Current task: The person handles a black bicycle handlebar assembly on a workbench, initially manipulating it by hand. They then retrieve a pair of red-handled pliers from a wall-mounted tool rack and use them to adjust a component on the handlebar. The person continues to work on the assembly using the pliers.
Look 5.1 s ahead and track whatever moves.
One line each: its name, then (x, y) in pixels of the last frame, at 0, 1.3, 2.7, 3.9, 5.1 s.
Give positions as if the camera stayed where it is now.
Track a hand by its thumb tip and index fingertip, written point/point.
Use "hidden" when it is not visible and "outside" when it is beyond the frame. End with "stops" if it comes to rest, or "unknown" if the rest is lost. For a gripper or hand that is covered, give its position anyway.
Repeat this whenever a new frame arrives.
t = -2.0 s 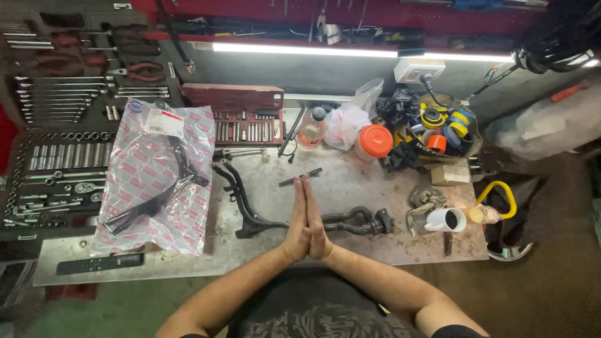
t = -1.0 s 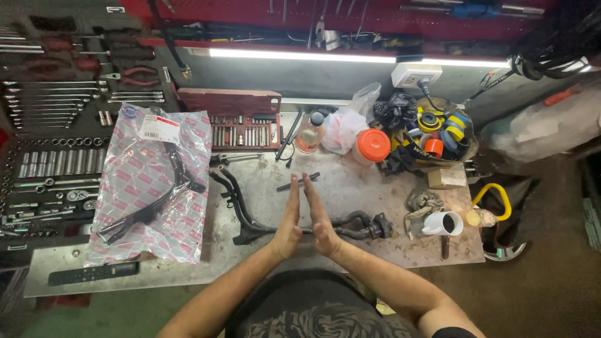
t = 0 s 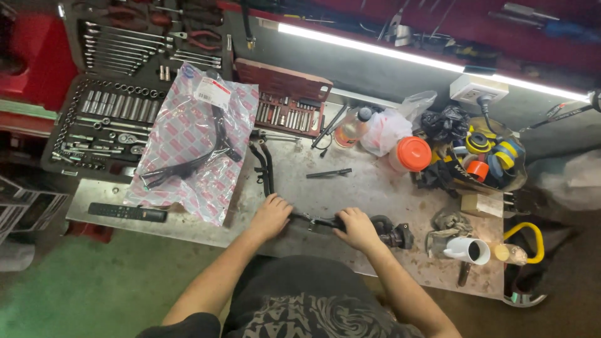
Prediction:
black bent metal tube assembly (handlebar): (302, 218) (314, 223) (300, 211) (299, 204) (298, 200)
small black brush: (329, 174) (331, 176) (282, 213) (285, 195) (282, 198)
left hand: (289, 220)/(291, 209) (320, 179)/(320, 173) (281, 218)/(277, 219) (282, 198)/(275, 203) (278, 200)/(274, 206)
right hand: (335, 231)/(337, 216) (329, 232)/(333, 219) (325, 228)/(332, 219) (316, 214)/(327, 218) (321, 211)/(333, 216)

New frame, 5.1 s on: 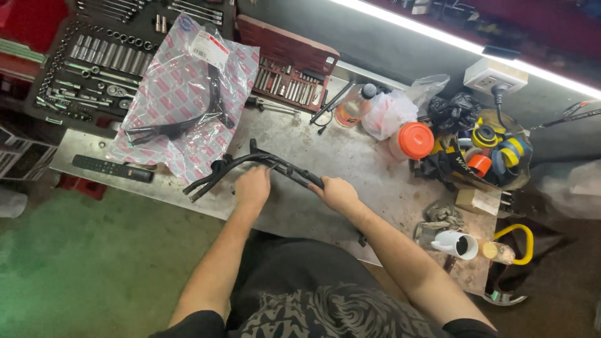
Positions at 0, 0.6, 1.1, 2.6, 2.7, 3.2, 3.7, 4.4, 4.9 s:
black bent metal tube assembly (handlebar): (287, 170) (295, 166) (294, 166) (306, 151) (306, 150) (305, 150) (296, 143) (290, 176) (284, 176)
small black brush: (272, 167) (283, 166) (284, 155) (265, 200) stops
pink-patterned plastic bag with a black part: (188, 101) (188, 101) (188, 101) (185, 98) (182, 101) (60, 62) (277, 199) (283, 118) (279, 119)
left hand: (267, 170)/(264, 175) (281, 166)/(277, 172) (279, 160)/(275, 166) (220, 129)/(199, 104) (208, 118)/(191, 106) (81, 117)/(68, 95) (250, 225)/(266, 205) (275, 129)/(285, 125) (271, 137)/(280, 127)
right hand: (311, 185)/(324, 192) (316, 180)/(329, 184) (314, 181)/(327, 186) (334, 180)/(339, 172) (334, 181)/(340, 171) (322, 178)/(335, 158) (331, 180)/(338, 171) (319, 191)/(324, 184) (306, 176)/(316, 170)

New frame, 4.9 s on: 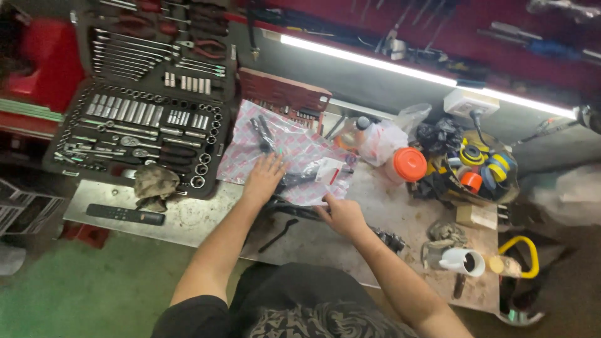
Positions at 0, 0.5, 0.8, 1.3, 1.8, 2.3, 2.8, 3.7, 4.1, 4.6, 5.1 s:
black bent metal tube assembly (handlebar): (296, 210) (265, 210) (265, 210) (265, 210) (265, 210) (265, 210) (265, 210) (265, 210) (265, 210) (298, 200) (297, 200)
pink-patterned plastic bag with a black part: (285, 158) (293, 140) stops
red-handled pliers: (122, 22) (122, 22) (122, 22) (122, 22) (122, 22) (127, 17) (125, 43) (296, 248) (323, 251) (334, 200) (339, 176)
left hand: (279, 175)/(286, 165) (238, 191)/(242, 166) (230, 191)/(221, 162) (177, 155)/(166, 125) (175, 138)/(173, 115) (176, 124)/(167, 100) (164, 120)/(142, 95) (299, 276)/(297, 249) (307, 265)/(308, 255) (328, 218)/(332, 198) (333, 197)/(328, 191)
right hand: (317, 209)/(325, 202) (263, 190)/(267, 178) (240, 187)/(242, 173) (180, 112)/(189, 98) (153, 54)/(144, 30) (148, 30)/(149, 30) (140, 59)/(145, 49) (298, 258)/(295, 267) (326, 271)/(333, 272) (342, 212)/(349, 202) (346, 152)/(359, 164)

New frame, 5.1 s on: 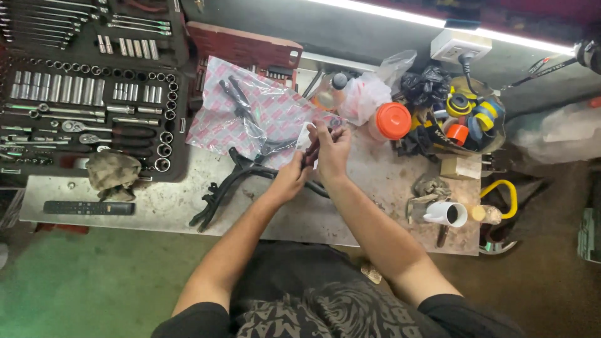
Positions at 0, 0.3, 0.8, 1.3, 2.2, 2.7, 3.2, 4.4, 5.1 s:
black bent metal tube assembly (handlebar): (274, 175) (273, 176) (287, 185) (292, 187) (294, 182) (295, 182) (294, 183) (290, 181) (289, 180)
red-handled pliers: (313, 150) (309, 147) (308, 150) (311, 150) (324, 164) (318, 162) (315, 161) (309, 168) (309, 165)
left hand: (311, 168)/(306, 161) (312, 161)/(308, 155) (278, 187)/(278, 174) (284, 185)/(284, 176) (283, 183)/(283, 177) (284, 182)/(284, 178) (283, 182)/(283, 180) (284, 186)/(300, 172) (276, 186)/(275, 177)
right hand: (320, 121)/(335, 131) (318, 113)/(309, 130) (319, 120)/(311, 123) (321, 146)/(319, 119) (331, 181)/(343, 137) (322, 185)/(333, 140) (323, 162)/(315, 171) (308, 176)/(312, 184) (320, 174)/(317, 174)

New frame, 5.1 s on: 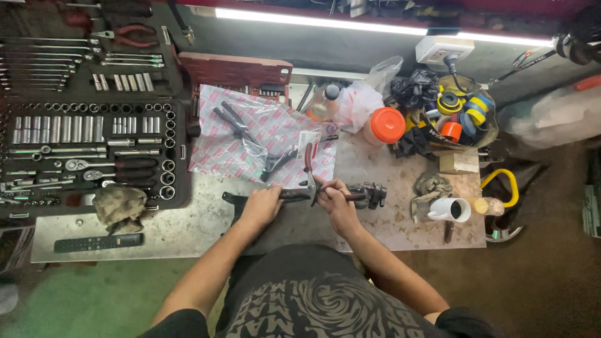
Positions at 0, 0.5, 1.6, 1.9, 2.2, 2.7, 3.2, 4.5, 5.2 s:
red-handled pliers: (313, 180) (282, 166) (280, 162) (279, 164) (278, 167) (278, 167) (283, 165) (283, 167) (282, 162)
left hand: (281, 201)/(278, 192) (292, 146)/(279, 142) (285, 178)/(279, 143) (269, 166)/(276, 146) (271, 175)/(270, 147) (274, 179)/(269, 153) (278, 177)/(273, 153) (297, 182)/(297, 162) (296, 181)/(293, 163)
right hand: (324, 188)/(321, 189) (272, 210)/(281, 183) (285, 191)/(288, 165) (297, 201)/(301, 194) (296, 200)/(300, 193) (294, 202)/(296, 193) (272, 179)/(278, 139) (283, 147)/(280, 140) (283, 141)/(279, 138)

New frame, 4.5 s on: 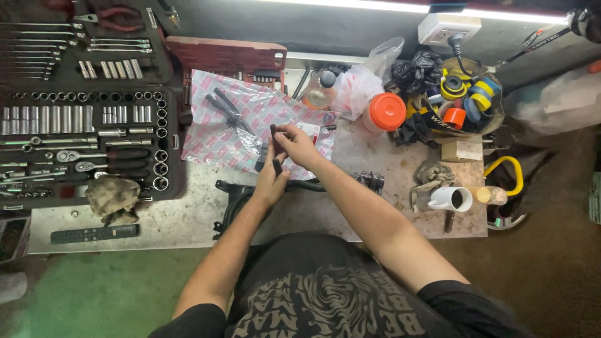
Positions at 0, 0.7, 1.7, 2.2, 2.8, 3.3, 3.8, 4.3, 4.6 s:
red-handled pliers: (277, 155) (276, 150) (278, 146) (278, 145) (278, 141) (279, 141) (279, 140) (281, 140) (276, 149)
left hand: (291, 171)/(292, 150) (290, 169)/(287, 151) (290, 167)/(282, 149) (301, 165)/(273, 129) (300, 158)/(278, 130) (300, 157)/(280, 130) (301, 157)/(278, 129) (300, 158)/(276, 127) (293, 158)/(267, 127)
right hand: (277, 134)/(274, 127) (277, 128)/(272, 125) (266, 170)/(275, 129) (268, 167)/(273, 123) (268, 160)/(270, 130) (269, 153)/(270, 130) (268, 152)/(268, 130) (269, 159)/(269, 122) (282, 132)/(271, 122)

